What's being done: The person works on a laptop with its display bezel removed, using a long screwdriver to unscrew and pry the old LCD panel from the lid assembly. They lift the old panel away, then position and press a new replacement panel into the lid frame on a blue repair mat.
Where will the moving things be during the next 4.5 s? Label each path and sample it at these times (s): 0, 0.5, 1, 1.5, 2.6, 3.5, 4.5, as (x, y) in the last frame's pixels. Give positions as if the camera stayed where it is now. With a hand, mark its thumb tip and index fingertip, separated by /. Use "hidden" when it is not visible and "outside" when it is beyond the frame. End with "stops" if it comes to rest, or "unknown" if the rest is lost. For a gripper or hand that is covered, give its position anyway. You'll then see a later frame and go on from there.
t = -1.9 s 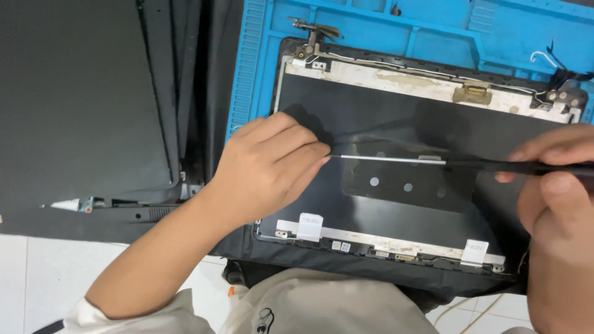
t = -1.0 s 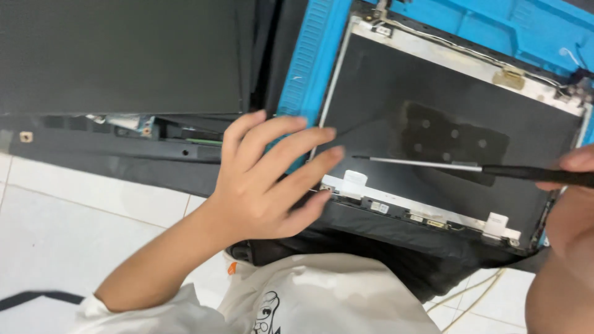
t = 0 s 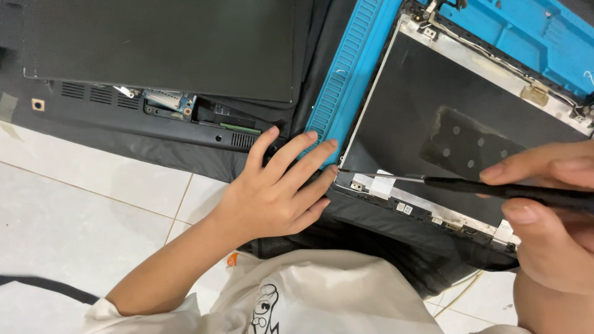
long black-handled screwdriver: (464, 186) (465, 189) (444, 179) (423, 192) (411, 196) (384, 197) hidden
right hand: (520, 192)/(551, 162) (466, 206)/(542, 142) (458, 180)/(518, 133) (424, 215)/(483, 173) (432, 247)/(470, 203) (424, 265)/(435, 234) (399, 266)/(406, 234)

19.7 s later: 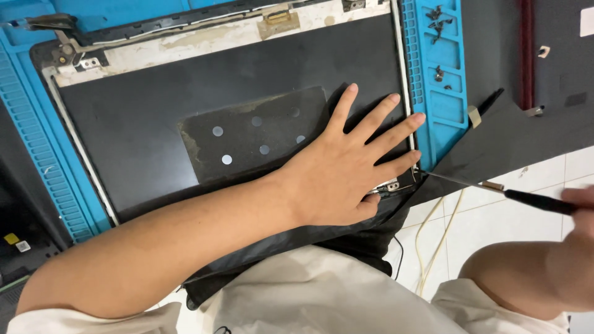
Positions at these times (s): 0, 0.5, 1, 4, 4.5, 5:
long black-handled screwdriver: hidden hidden (510, 207) hidden (533, 100) (529, 93)
left hand: (375, 199)/(414, 153) (373, 203)/(410, 133) (387, 212)/(406, 124) (385, 144)/(419, 49) (388, 137)/(414, 42) (391, 130)/(416, 38)

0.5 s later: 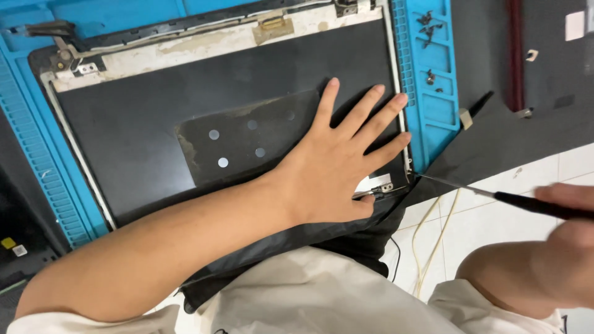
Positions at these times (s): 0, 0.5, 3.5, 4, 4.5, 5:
long black-handled screwdriver: hidden (504, 205) hidden (523, 102) (518, 94) (519, 83)
left hand: (371, 202)/(405, 133) (384, 209)/(401, 124) (381, 144)/(412, 52) (384, 137)/(407, 45) (386, 130)/(409, 42) (374, 131)/(390, 39)

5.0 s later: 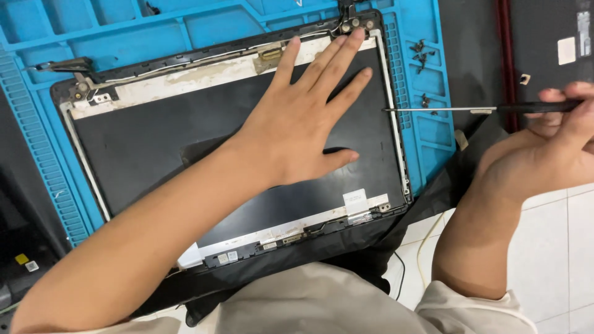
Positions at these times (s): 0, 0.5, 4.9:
left hand: (354, 156)/(366, 71) (282, 211)/(269, 133) outside
right hand: outside/(568, 98) (587, 135)/(558, 112) unknown

